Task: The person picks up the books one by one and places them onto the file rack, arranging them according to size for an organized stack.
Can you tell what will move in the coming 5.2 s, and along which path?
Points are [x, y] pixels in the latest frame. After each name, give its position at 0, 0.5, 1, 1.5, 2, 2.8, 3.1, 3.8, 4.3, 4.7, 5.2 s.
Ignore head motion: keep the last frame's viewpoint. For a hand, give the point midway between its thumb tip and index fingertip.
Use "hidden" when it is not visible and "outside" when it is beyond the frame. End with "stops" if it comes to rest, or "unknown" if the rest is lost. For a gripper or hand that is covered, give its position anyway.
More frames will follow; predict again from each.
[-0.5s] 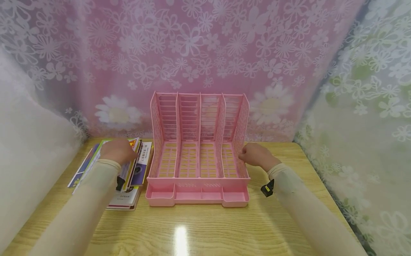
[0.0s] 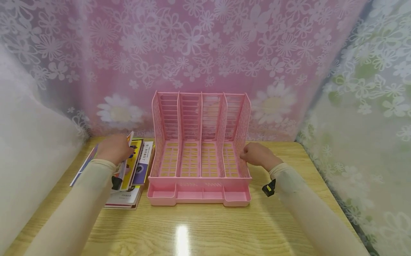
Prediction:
white and lavender paperback book: [122, 161] [123, 156] [120, 148] [119, 135] [123, 125] [124, 128] [123, 127] [122, 109] [137, 111] [144, 112] [161, 127]
left hand: [135, 153] [132, 152] [130, 141] [126, 130] [126, 119] [130, 136] [126, 140] [126, 124] [141, 132] [146, 135] [163, 140]

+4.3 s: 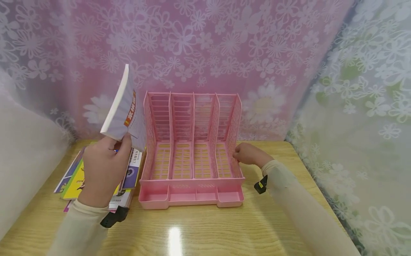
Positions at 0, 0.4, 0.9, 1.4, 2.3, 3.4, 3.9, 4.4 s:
white and lavender paperback book: [127, 112] [134, 113] [152, 128] [161, 134] [165, 142] stops
left hand: [131, 134] [137, 137] [155, 142] [164, 145] [170, 153] stops

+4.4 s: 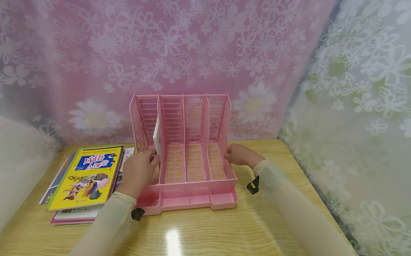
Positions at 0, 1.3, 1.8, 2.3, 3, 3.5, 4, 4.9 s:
left hand: [164, 156] [139, 172] [140, 173] [140, 173] [138, 171] [120, 173] [115, 177] [118, 183]

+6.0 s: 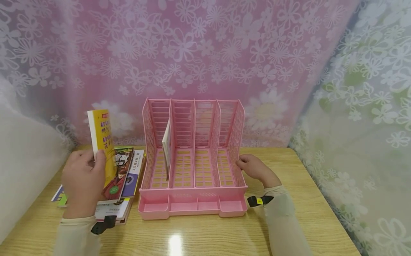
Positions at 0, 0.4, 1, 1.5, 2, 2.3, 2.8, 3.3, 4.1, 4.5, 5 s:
yellow paperback book: [103, 147] [108, 153] [104, 144] [107, 149] [107, 145] [104, 139] [99, 127] [129, 133] [148, 152] [151, 154] [153, 157]
left hand: [106, 153] [107, 158] [108, 159] [115, 164] [118, 161] [114, 157] [113, 145] [140, 151] [153, 166] [154, 169] [156, 171]

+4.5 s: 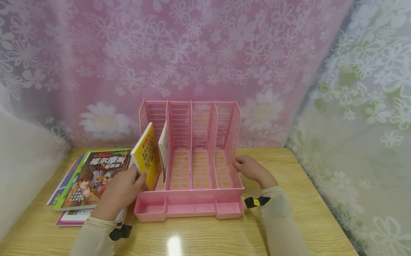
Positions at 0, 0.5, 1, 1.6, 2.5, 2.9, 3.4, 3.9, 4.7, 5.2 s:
yellow paperback book: [147, 156] [149, 158] [152, 162] [155, 161] [152, 154] [153, 152] [155, 150] [158, 148] stops
left hand: [150, 171] [153, 173] [153, 178] [158, 163] [149, 147] [150, 146] [158, 156] [161, 152] [163, 154] [157, 152]

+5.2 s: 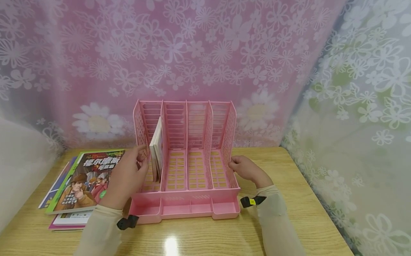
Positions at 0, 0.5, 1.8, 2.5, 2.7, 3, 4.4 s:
dark red detective cartoon book: [89, 181] [89, 181] [89, 181] [89, 181] [89, 181] [90, 180] [105, 141]
left hand: [152, 153] [142, 166] [143, 175] [125, 172] [122, 173] [120, 179] [103, 145]

